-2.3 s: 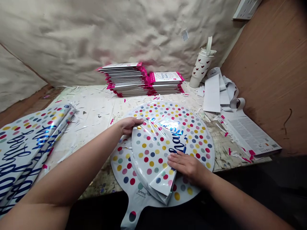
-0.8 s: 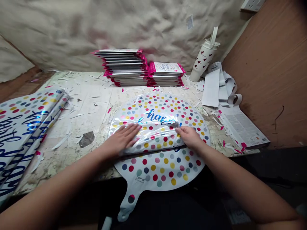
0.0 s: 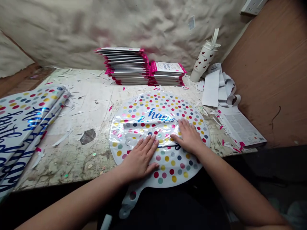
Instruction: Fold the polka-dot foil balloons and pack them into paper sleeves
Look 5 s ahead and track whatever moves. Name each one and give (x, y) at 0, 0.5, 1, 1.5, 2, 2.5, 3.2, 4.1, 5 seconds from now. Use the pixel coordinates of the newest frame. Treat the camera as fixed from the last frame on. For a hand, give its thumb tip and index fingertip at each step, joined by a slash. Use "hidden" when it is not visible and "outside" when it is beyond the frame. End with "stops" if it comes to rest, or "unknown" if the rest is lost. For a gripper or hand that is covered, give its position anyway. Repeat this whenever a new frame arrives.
polka-dot foil birthday balloon: (153, 135) (158, 138) (164, 154) (161, 131) (158, 128) (156, 130) (180, 154) (173, 106) (172, 119)
white and pink paper sleeve: (241, 127) (241, 127) (241, 127) (241, 127) (241, 127) (244, 127) (200, 124) hidden (167, 160)
left hand: (159, 165)/(159, 142) (150, 149)/(158, 137) (149, 162)/(164, 155) (153, 129)/(149, 134) (153, 130)/(149, 132) (151, 131)/(149, 126) (158, 165)/(170, 159) unknown
right hand: (169, 139)/(174, 122) (177, 160)/(171, 152) (176, 158)/(167, 156) (171, 124)/(170, 121) (158, 134)/(161, 122) (238, 137)/(243, 130) (187, 169)/(180, 120) (177, 106)/(178, 105) (175, 118)/(175, 118)

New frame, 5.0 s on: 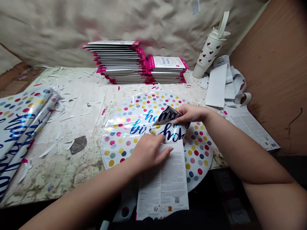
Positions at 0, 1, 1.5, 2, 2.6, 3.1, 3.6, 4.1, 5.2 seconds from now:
polka-dot foil birthday balloon: (171, 125) (163, 141) hidden hidden hidden hidden hidden hidden hidden
white and pink paper sleeve: (163, 179) (168, 214) (169, 223) (165, 170) (171, 178) (172, 183) (166, 170) (157, 168) (155, 139)
left hand: (172, 149)/(163, 148) (179, 165)/(173, 166) (177, 169)/(173, 168) (155, 177)/(129, 135) (153, 154)/(153, 165) (160, 162)/(159, 182) (149, 156)/(148, 168) (135, 172)/(123, 158) (137, 163)/(146, 155)
right hand: (174, 125)/(175, 125) (165, 132)/(163, 130) (181, 151)/(176, 151) (182, 158)/(177, 145) (178, 138)/(173, 137) (168, 153)/(163, 154) (199, 158)/(193, 161) (171, 165)/(160, 156) (165, 169)/(158, 157)

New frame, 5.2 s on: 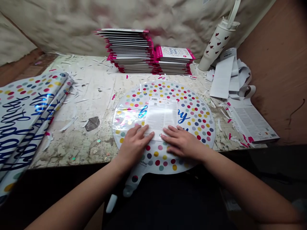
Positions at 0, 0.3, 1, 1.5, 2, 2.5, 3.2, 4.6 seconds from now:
white and pink paper sleeve: (162, 119) (169, 129) (171, 122) (174, 124) (189, 124) (194, 103) (174, 52) (174, 52)
polka-dot foil birthday balloon: (181, 118) (181, 118) (181, 118) (181, 118) (181, 118) (181, 118) (181, 118) (163, 123)
left hand: (144, 141)/(152, 136) (147, 154)/(151, 153) (159, 135)/(160, 139) (165, 127)/(168, 126) (176, 134)/(176, 130) (161, 100)/(173, 91) (178, 120)/(174, 111) (145, 159)/(145, 149)
right hand: (170, 148)/(163, 138) (181, 158)/(171, 152) (166, 138)/(158, 137) (191, 143)/(190, 128) (205, 123)/(214, 103) (236, 88)/(226, 82) (187, 158)/(175, 153) (166, 153)/(173, 149)

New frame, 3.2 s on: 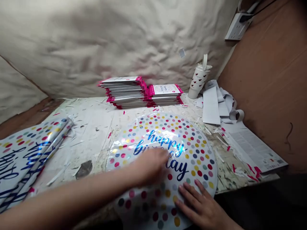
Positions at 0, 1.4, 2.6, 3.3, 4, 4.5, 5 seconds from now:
polka-dot foil birthday balloon: (166, 148) (158, 169) (160, 162) (159, 138) (160, 142) (156, 141) (162, 139)
left hand: (174, 164)/(169, 151) (141, 221)/(142, 202) (119, 205)/(135, 194) (122, 143)/(119, 149) (138, 170)/(138, 153) (168, 172)/(159, 149) unknown
right hand: (193, 209)/(177, 203) (166, 209)/(173, 199) (215, 174)/(204, 160) (193, 133)/(196, 137) (168, 164)/(170, 145) (184, 140)/(195, 133) (116, 173)/(117, 160)

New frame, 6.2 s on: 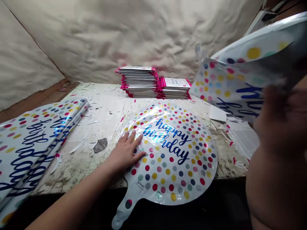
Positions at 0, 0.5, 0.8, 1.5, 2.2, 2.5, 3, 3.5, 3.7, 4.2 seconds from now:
polka-dot foil birthday balloon: (249, 80) (159, 154) (162, 156) (161, 146) (154, 144) (156, 146) (170, 164) (167, 144) (165, 144) (169, 143)
left hand: (145, 151)/(142, 136) (133, 119)/(131, 123) (170, 147)/(179, 141) (158, 148)/(165, 135) (165, 175)/(165, 153) (166, 174)/(165, 153) (159, 172)/(172, 162) (160, 146)/(155, 153) (163, 146)/(156, 149) (167, 151)/(160, 151)
right hand: (253, 97)/(253, 93) (183, 165)/(172, 161) (183, 165)/(174, 163) (182, 136)/(182, 143) (167, 150)/(165, 136) (181, 153)/(173, 148) (185, 162)/(186, 144) (179, 141)/(177, 144) (170, 143)/(169, 131) (170, 149)/(169, 133)

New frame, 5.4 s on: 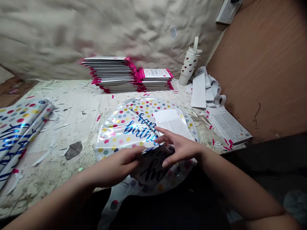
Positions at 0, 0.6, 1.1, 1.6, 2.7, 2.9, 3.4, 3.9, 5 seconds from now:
polka-dot foil birthday balloon: (153, 163) (200, 108) (198, 103) (190, 145) (182, 128) (181, 126) (162, 139) (158, 135) (145, 117)
white and pink paper sleeve: (174, 125) (175, 118) (169, 108) hidden (141, 164) (130, 166) (123, 171) (136, 172) (148, 124)
left hand: (140, 163)/(147, 164) (178, 138)/(181, 133) (184, 125)/(183, 120) unknown
right hand: (167, 163)/(158, 128) (198, 112)/(199, 109) (197, 110)/(196, 108) (196, 145)/(190, 141) unknown

